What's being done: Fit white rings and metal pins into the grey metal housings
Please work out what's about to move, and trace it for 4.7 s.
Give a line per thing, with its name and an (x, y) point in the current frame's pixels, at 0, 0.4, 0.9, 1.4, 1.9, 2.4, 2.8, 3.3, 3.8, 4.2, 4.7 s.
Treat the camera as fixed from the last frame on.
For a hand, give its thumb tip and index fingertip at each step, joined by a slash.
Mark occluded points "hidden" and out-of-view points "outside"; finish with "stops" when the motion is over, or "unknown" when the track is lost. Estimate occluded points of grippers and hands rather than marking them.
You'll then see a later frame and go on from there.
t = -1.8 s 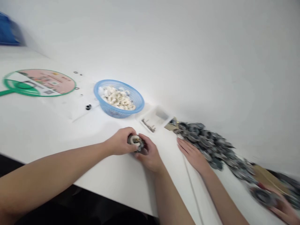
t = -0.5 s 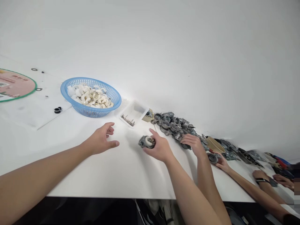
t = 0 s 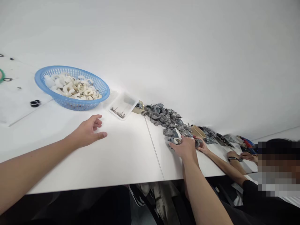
left hand: (106, 133)/(102, 117) (107, 132)/(101, 117) (104, 129)/(101, 121) (106, 124)/(107, 121) (107, 124)/(108, 120) (109, 127)/(111, 117) (110, 128)/(112, 116) (109, 128)/(111, 115) (108, 129)/(111, 115) (109, 129)/(113, 117) (108, 126)/(112, 117)

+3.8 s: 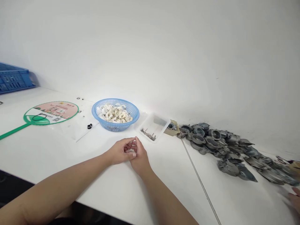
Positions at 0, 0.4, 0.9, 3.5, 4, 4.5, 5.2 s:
right hand: (128, 153)/(131, 138) (129, 154)/(132, 137) (130, 147)/(136, 134) (134, 142)/(136, 134) (134, 144)/(135, 135) (133, 147)/(133, 138) (135, 148)/(134, 137)

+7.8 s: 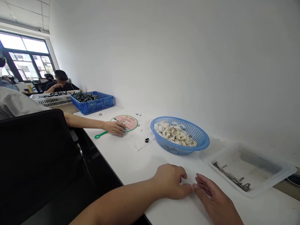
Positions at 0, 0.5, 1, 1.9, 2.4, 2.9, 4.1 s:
grey metal housing: hidden (122, 128) (128, 125) (199, 196) (196, 196) (201, 195) (204, 195)
left hand: (193, 186)/(188, 179) (126, 132)/(118, 124) (131, 131)/(126, 124) (205, 219)/(203, 176) (192, 209)/(193, 174) (188, 199)/(191, 175) (181, 136)/(179, 133)
right hand: (196, 183)/(196, 174) (194, 180)/(194, 175) (196, 182)/(196, 176) (206, 192)/(201, 181) (201, 202)/(203, 188) (196, 205)/(199, 185) (202, 204)/(207, 180)

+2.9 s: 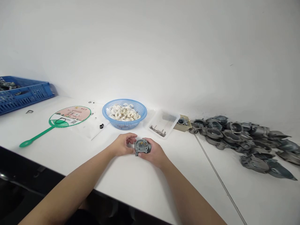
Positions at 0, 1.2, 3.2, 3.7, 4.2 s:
left hand: (135, 153)/(137, 136) (131, 110)/(130, 108) unknown
right hand: (139, 154)/(142, 141) (143, 151)/(147, 135) (141, 150)/(145, 134) stops

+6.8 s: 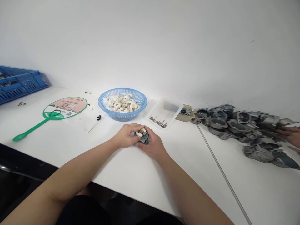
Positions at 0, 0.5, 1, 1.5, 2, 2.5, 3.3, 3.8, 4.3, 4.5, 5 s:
thin metal pin: hidden hidden hidden hidden hidden hidden hidden hidden hidden (156, 117) (157, 136)
right hand: (138, 142)/(142, 126) (138, 143)/(140, 127) (143, 141)/(141, 129) (140, 144)/(143, 125) (139, 144)/(144, 125) (140, 144)/(144, 125) (164, 120)/(163, 116) (160, 121)/(156, 119) (159, 118)/(155, 118) (160, 116)/(156, 116) (159, 137)/(158, 137)

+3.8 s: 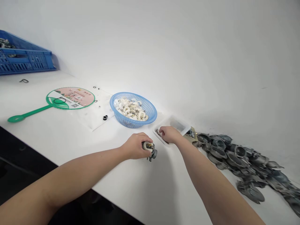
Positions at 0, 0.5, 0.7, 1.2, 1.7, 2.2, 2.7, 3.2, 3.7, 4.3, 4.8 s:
thin metal pin: hidden hidden (161, 131) (167, 155) (154, 155) (153, 154) (153, 153) (153, 152) (153, 151) (153, 150) hidden
right hand: (164, 137)/(160, 133) (163, 133)/(159, 131) (165, 131)/(161, 130) (168, 157)/(168, 157) (156, 158)/(152, 158) (155, 157)/(152, 157) (154, 157)/(151, 157) (153, 156)/(151, 158) (153, 157)/(150, 158) (153, 156)/(151, 154) (152, 157)/(152, 153)

